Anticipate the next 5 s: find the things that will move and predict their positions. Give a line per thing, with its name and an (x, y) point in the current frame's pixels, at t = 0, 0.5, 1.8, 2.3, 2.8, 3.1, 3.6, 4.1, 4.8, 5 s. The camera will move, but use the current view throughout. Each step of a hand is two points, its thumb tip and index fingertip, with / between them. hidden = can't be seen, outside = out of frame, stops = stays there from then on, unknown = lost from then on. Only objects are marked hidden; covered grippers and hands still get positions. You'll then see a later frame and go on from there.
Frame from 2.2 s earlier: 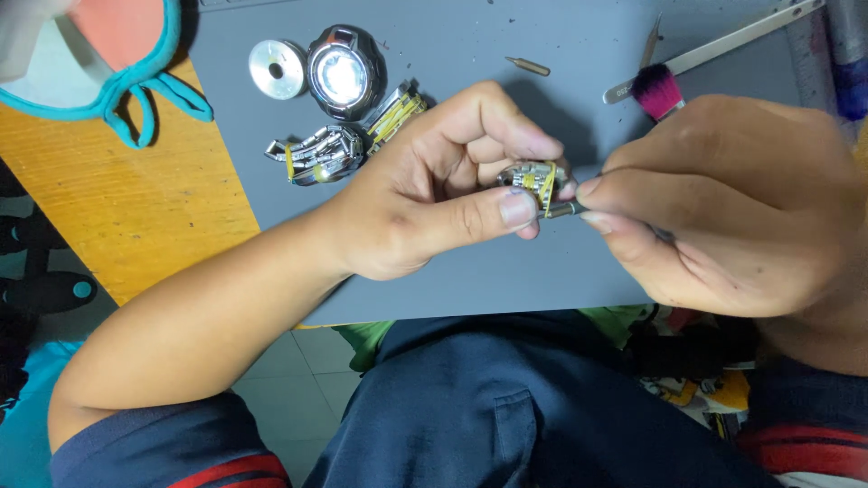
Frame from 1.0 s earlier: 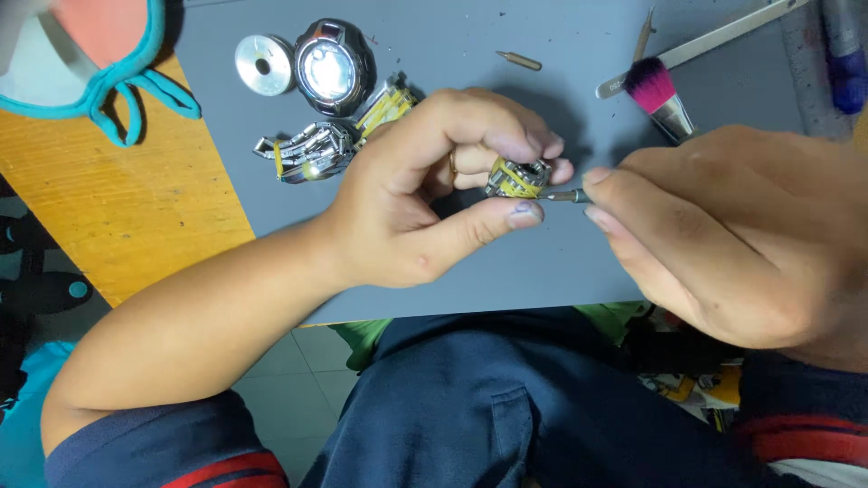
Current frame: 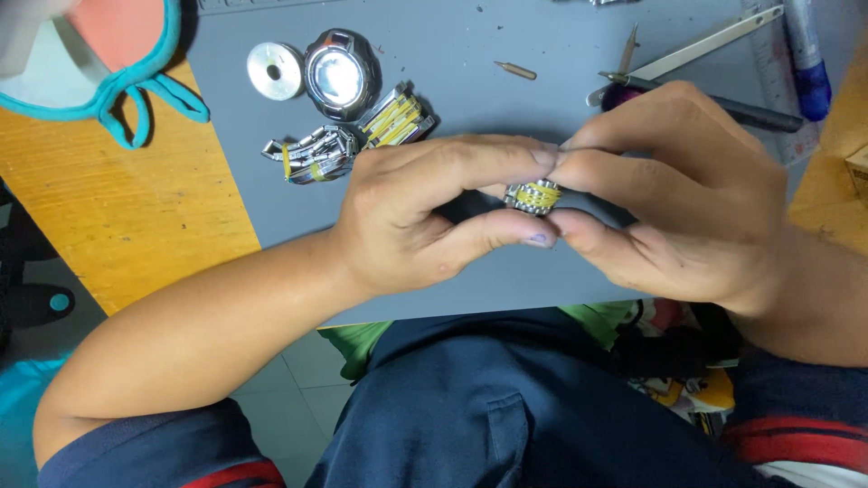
small silver watch assembly bound with yellow bands: (533, 197) (554, 188) (507, 138) (520, 177) (536, 231) (518, 196) (480, 145) (486, 91) (512, 133) (518, 135)
yellow rubber band: hidden hidden hidden hidden hidden outside outside (584, 114) (547, 122) (549, 133)
left hand: (547, 237)/(544, 164) (539, 218)/(560, 149) (483, 150)/(531, 91) (533, 203)/(553, 155) (522, 244)/(581, 206) (500, 215)/(547, 155) (492, 162)/(508, 109) (502, 134)/(508, 33) (511, 166)/(523, 88) (518, 166)/(529, 91)
right hand: (559, 212)/(561, 170) (571, 207)/(580, 152) (652, 51)/(656, 21) unknown

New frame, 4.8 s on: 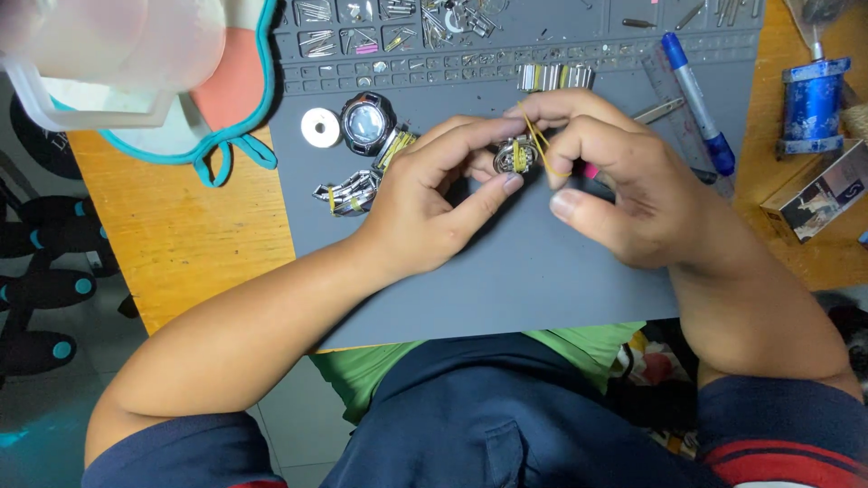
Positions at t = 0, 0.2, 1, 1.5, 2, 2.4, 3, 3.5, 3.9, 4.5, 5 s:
small silver watch assembly bound with yellow bands: (515, 156) (520, 157) (515, 146) (511, 145) (519, 152) (505, 128) (509, 156) (505, 151) (494, 118) (522, 174) (542, 213)
yellow rubber band: (540, 144) (542, 153) (524, 175) (515, 182) (522, 177) (517, 167) (511, 186) (517, 184) (505, 167) (538, 201) (569, 184)
left hand: (515, 181)/(523, 125) (520, 179)/(527, 126) (512, 173)/(517, 118) (505, 171)/(515, 112) (508, 172)/(524, 119) (492, 140)/(511, 89) (499, 172)/(513, 133) (501, 172)/(508, 126) (478, 134)/(493, 83) (494, 181)/(528, 134) (524, 229)/(553, 177)
right hand: (563, 200)/(557, 190) (549, 210)/(554, 184) (542, 195)/(527, 199) (520, 202)/(516, 212) (520, 183)/(523, 211) (529, 174)/(521, 158) (517, 194)/(526, 205) (520, 198)/(529, 204) (518, 193)/(522, 219) (556, 178)/(573, 195) (580, 158)/(579, 187)

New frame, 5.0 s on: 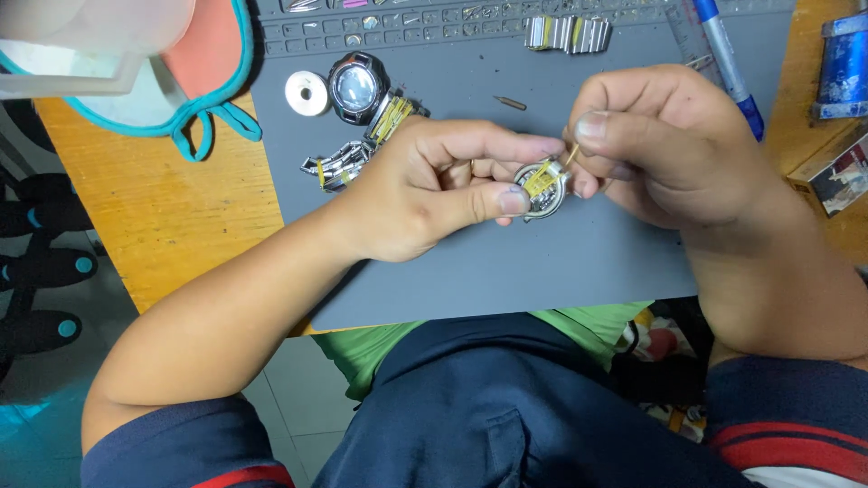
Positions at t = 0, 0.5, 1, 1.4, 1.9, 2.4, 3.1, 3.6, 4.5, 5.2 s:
small silver watch assembly bound with yellow bands: (540, 188) (530, 161) (508, 126) (494, 110) (499, 118) (531, 165) (517, 132) (512, 135) (497, 111) (489, 93)
yellow rubber band: (571, 156) (554, 146) (529, 162) (507, 157) (507, 156) (569, 130) (527, 148) (531, 155) hidden (498, 127)
left hand: (521, 207)/(553, 148) (523, 187)/(531, 132) (511, 161)/(497, 102) (486, 129)/(480, 82) (481, 136)/(488, 82) (513, 180)/(539, 123) (513, 154)/(514, 104) (510, 157)/(507, 112) (498, 141)/(481, 85) (473, 113)/(475, 58)
right hand: (583, 126)/(582, 160) (574, 130)/(572, 161) (548, 166)/(537, 169) (522, 167)/(513, 160) (517, 161)/(523, 175) (639, 117)/(607, 30) (595, 201)/(623, 126) (563, 214)/(589, 227) (550, 214)/(520, 212) (551, 170)/(541, 179)

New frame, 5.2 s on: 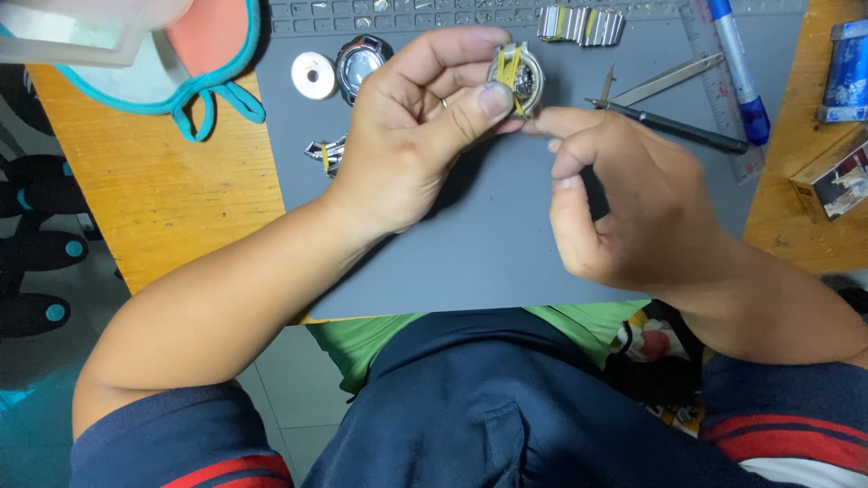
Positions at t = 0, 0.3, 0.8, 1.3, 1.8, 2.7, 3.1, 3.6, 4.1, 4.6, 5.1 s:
small silver watch assembly bound with yellow bands: (515, 80) (526, 97) (521, 98) (527, 160) (537, 124) (547, 135) (536, 114) (542, 135) (537, 126) (534, 134) (526, 138)
yellow rubber band: (522, 117) (520, 133) (554, 117) (567, 178) (592, 128) (577, 140) (568, 104) (570, 132) (569, 108) (589, 113) (579, 127)
left hand: (499, 100)/(503, 44) (504, 107)/(525, 55) (492, 101)/(528, 56) (497, 151)/(555, 115) (502, 133)/(548, 72) (538, 157)/(533, 106) (536, 136)/(516, 99) (545, 166)/(569, 107) (548, 157)/(555, 120) (556, 160)/(546, 131) (549, 163)/(531, 138)
right hand: (573, 162)/(565, 171) (547, 186)/(545, 191) (566, 168)/(572, 151) (564, 262)/(582, 245) (782, 170)/outside (783, 243)/outside (813, 204)/(677, 69) (706, 174)/(642, 125) (758, 92)/(658, 75) (722, 106)/(666, 72) (614, 148)/(655, 39)

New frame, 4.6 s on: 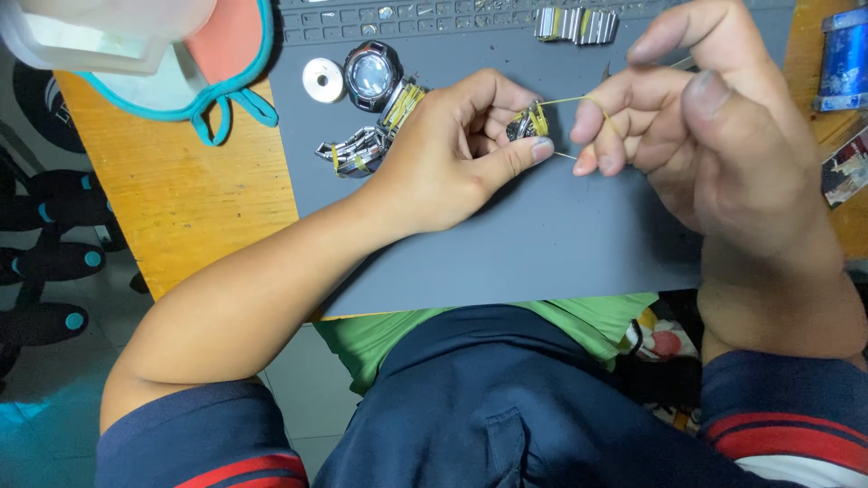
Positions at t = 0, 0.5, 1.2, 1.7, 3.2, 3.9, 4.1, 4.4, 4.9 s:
small silver watch assembly bound with yellow bands: (528, 125) (520, 129) (526, 143) (538, 202) (529, 210) (537, 170) (537, 168) (537, 180) (538, 159)
yellow rubber band: (576, 100) (567, 113) (568, 138) (550, 231) (561, 181) (572, 141) (579, 139) (585, 150) hidden
left hand: (550, 149)/(539, 122) (543, 151)/(525, 129) (547, 168)/(533, 150) (534, 208)/(541, 193) (520, 203)/(561, 215) (525, 165)/(565, 173) (527, 162)/(572, 156) (520, 171)/(571, 154) (525, 158)/(558, 141)
right hand: (696, 85)/(647, 59) (601, 130)/(633, 28) (591, 158)/(612, 30) (563, 185)/(534, 120) (645, 250)/(540, 79) (651, 247)/outside (659, 247)/outside (661, 252)/outside (571, 249)/(714, 11)

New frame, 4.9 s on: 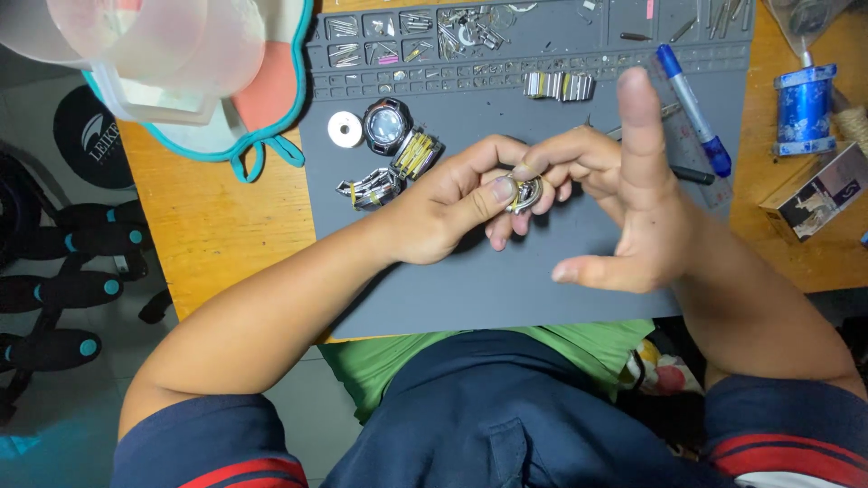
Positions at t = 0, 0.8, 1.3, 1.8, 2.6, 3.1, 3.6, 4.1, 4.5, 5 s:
small silver watch assembly bound with yellow bands: (521, 192) (529, 187) (519, 194) (524, 193) (528, 190) (529, 186) (520, 169) (512, 170) (512, 167) (513, 174)
left hand: (509, 191)/(537, 179) (522, 218)/(541, 170) (520, 221)/(532, 178) (525, 218)/(548, 173) (528, 221)/(542, 159) (528, 221)/(542, 153) (518, 200)/(532, 136) (522, 199)/(526, 145) (522, 196)/(526, 141) (524, 204)/(524, 148)
right hand: (553, 269)/(639, 87) (538, 210)/(666, 86) (532, 216)/(605, 103) (541, 211)/(625, 121) (551, 210)/(567, 247) (540, 216)/(573, 262) (557, 202)/(581, 213) (557, 202)/(563, 208) (546, 183)/(579, 186) (541, 184)/(584, 197)

